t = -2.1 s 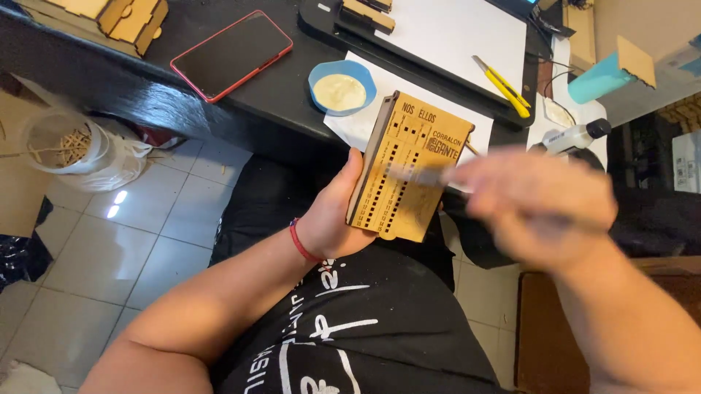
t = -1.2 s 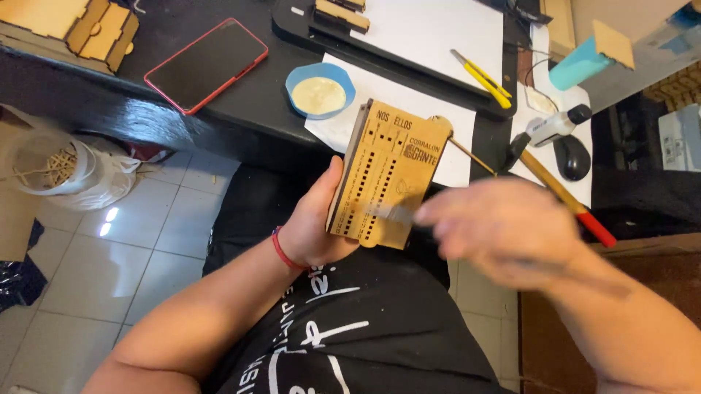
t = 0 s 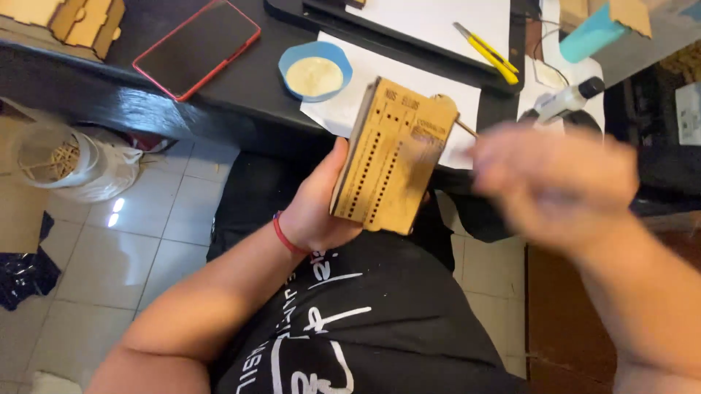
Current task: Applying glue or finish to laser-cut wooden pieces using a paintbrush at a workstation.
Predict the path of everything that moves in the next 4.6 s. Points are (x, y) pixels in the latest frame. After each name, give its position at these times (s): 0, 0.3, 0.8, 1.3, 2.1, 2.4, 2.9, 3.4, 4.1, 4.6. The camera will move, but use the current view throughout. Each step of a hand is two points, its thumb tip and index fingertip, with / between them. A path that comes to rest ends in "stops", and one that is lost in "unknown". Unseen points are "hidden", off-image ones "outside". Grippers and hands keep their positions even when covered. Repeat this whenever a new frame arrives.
black-handled paintbrush: (553, 192) (531, 203) (525, 242) (568, 156) (546, 167) (533, 160) (562, 164) (576, 175) (536, 203) (548, 173)
left hand: (339, 137)/(414, 149) (335, 133)/(406, 139) (331, 129)/(416, 139) (341, 134)/(426, 140) (350, 140)/(430, 151) (347, 139)/(430, 151) (342, 137)/(422, 142) (346, 140)/(424, 151) (341, 160)/(397, 154) (358, 183)/(387, 143)
right hand: (496, 171)/(484, 179) (480, 199)/(477, 191) (489, 232)/(480, 232) (534, 145)/(531, 141) (513, 190)/(508, 185) (517, 156)/(505, 161) (532, 154)/(523, 161) (545, 168)/(547, 157) (524, 170)/(491, 182) (534, 134)/(518, 160)

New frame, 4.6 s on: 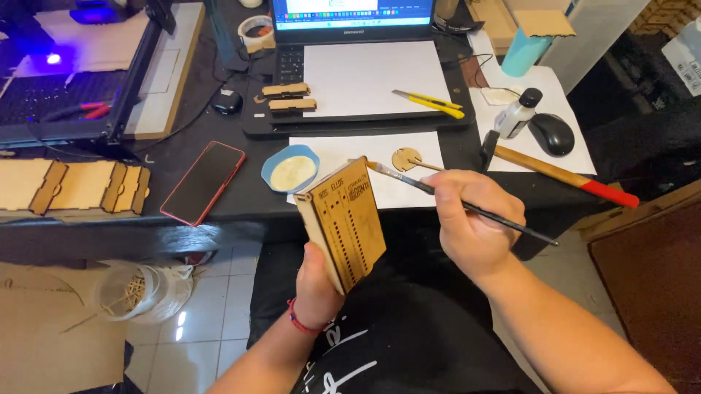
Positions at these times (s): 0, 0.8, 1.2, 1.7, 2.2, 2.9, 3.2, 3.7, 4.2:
engraved wooden scoreboard box: (343, 224) (344, 227) (350, 230) (357, 231) (360, 232) (368, 239) (355, 234) (358, 232) (364, 223)
black-handled paintbrush: (461, 202) (478, 256) (482, 241) (482, 233) (463, 282) (491, 252) (472, 238) (466, 250) (504, 277)
left hand: (324, 253)/(345, 212) (295, 221)/(359, 204) (301, 221)/(370, 212) (307, 224)/(372, 212) (309, 224)/(372, 216) (313, 234)/(387, 219) (317, 248)/(351, 225) (330, 259)/(353, 210) (313, 220)/(380, 209)
right hand: (435, 177)/(436, 199) (437, 255)/(476, 264) (480, 276)/(468, 270) (438, 231)/(473, 252) (421, 281)/(435, 271) (469, 229)/(500, 271) (454, 219)/(451, 229) (458, 221)/(441, 251) (473, 274)/(493, 274)

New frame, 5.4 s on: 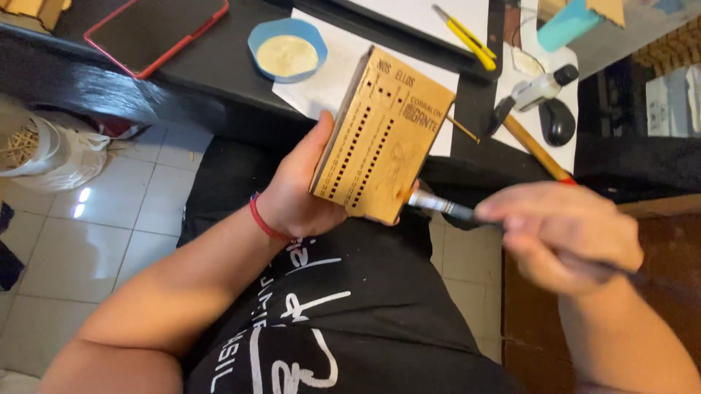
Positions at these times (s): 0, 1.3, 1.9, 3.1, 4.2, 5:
engraved wooden scoreboard box: (383, 135) (383, 129) (383, 145) (386, 154) (368, 98) (373, 82)
black-handled paintbrush: (542, 244) (553, 209) (472, 276) (502, 203) (481, 163) (463, 115)
left hand: (325, 113)/(407, 133) (322, 111)/(403, 123) (324, 120)/(405, 136) (335, 132)/(401, 146) (339, 79)/(376, 91) (350, 142)/(340, 60)
right hand: (508, 235)/(517, 238) (509, 188)/(510, 204) (432, 286)/(458, 284) (480, 169)/(495, 218) (519, 137)/(482, 163) (425, 189)/(449, 110)

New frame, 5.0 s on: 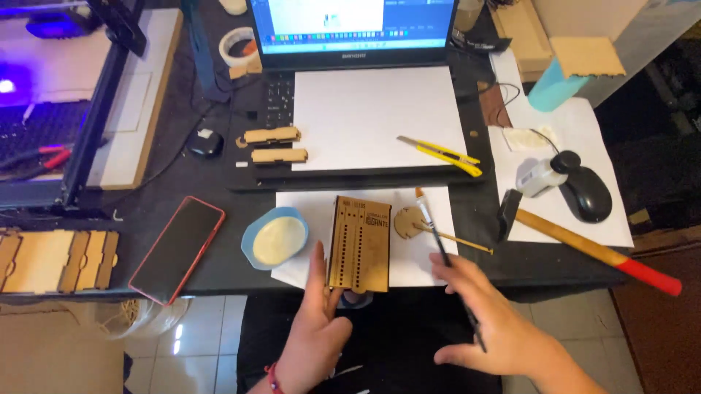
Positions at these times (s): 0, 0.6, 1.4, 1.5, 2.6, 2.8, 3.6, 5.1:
engraved wooden scoreboard box: (359, 244) (369, 231) stops
black-handled paintbrush: (450, 270) (469, 250) stops
left hand: (346, 325)/(320, 244) (354, 280)/(338, 234) (336, 330)/(340, 326) (350, 319)/(347, 318) (352, 298)/(351, 283) (350, 299)/(350, 285) (351, 297)/(351, 287) (379, 276)/(327, 223)
right hand: (434, 359)/(436, 265) (487, 265)/(478, 260) (594, 216)/(602, 200) (579, 199)/(605, 165) (570, 200)/(572, 174) (568, 200)/(572, 174) (565, 201)/(574, 173) (401, 282)/(397, 244)

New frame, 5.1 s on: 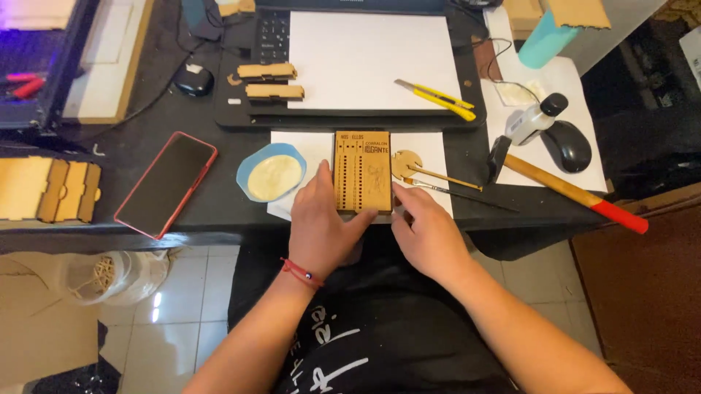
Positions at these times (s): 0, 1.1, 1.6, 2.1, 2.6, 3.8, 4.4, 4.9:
engraved wooden scoreboard box: (363, 175) (321, 218) (206, 210) (239, 189) (256, 190) (290, 237) (302, 246) (314, 252)
black-handled paintbrush: (460, 195) (470, 203) (477, 182) (361, 161) (317, 138) (429, 222) (477, 269) (455, 239)
left hand: (374, 212)/(324, 161) (334, 309)/(321, 215) (244, 290)/(204, 216) (255, 264)/(234, 201) (262, 271)/(252, 201) (283, 330)/(283, 227) (302, 339)/(285, 229) (310, 344)/(301, 234)
right hand: (396, 217)/(393, 182) (441, 224)/(435, 203) (460, 192)/(459, 184) (325, 183)/(322, 173) (294, 157)/(293, 164) (349, 248)/(338, 228) (369, 297)/(359, 268) (352, 267)/(354, 254)

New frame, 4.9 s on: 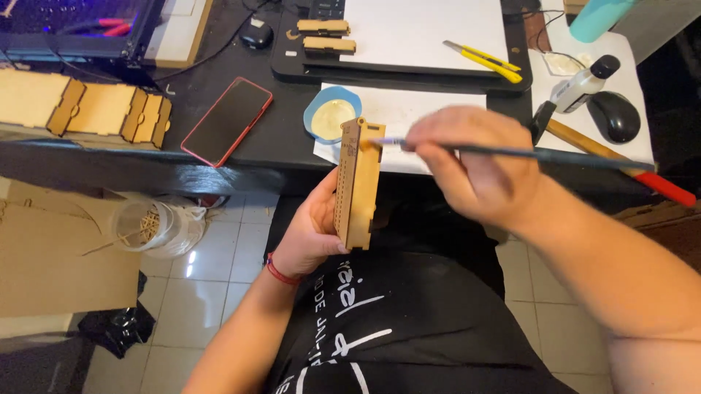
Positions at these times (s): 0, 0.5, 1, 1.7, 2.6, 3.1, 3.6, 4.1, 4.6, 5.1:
engraved wooden scoreboard box: (359, 184) (361, 188) (298, 135) (306, 130) (326, 149) (343, 167) (355, 177) (360, 185) (369, 193) (371, 197)
black-handled paintbrush: (504, 152) (502, 174) (390, 77) (397, 66) (432, 150) (492, 142) (505, 173) (565, 122) (535, 230) (536, 244)
left hand: (354, 254)/(349, 165) (354, 256)/(351, 166) (320, 198)/(297, 138) (322, 188)/(302, 132) (333, 216)/(318, 143) (341, 238)/(336, 150) (347, 249)/(344, 155) (348, 254)/(351, 161) (342, 256)/(363, 165) (357, 268)/(361, 168)
right hand: (413, 149)/(412, 146) (419, 161)/(421, 156) (367, 89)/(364, 93) (377, 77)/(372, 85) (374, 142)/(367, 132) (414, 134)/(407, 128) (416, 168)/(412, 164) (485, 115)/(471, 110) (464, 205)/(453, 194) (468, 224)/(451, 202)

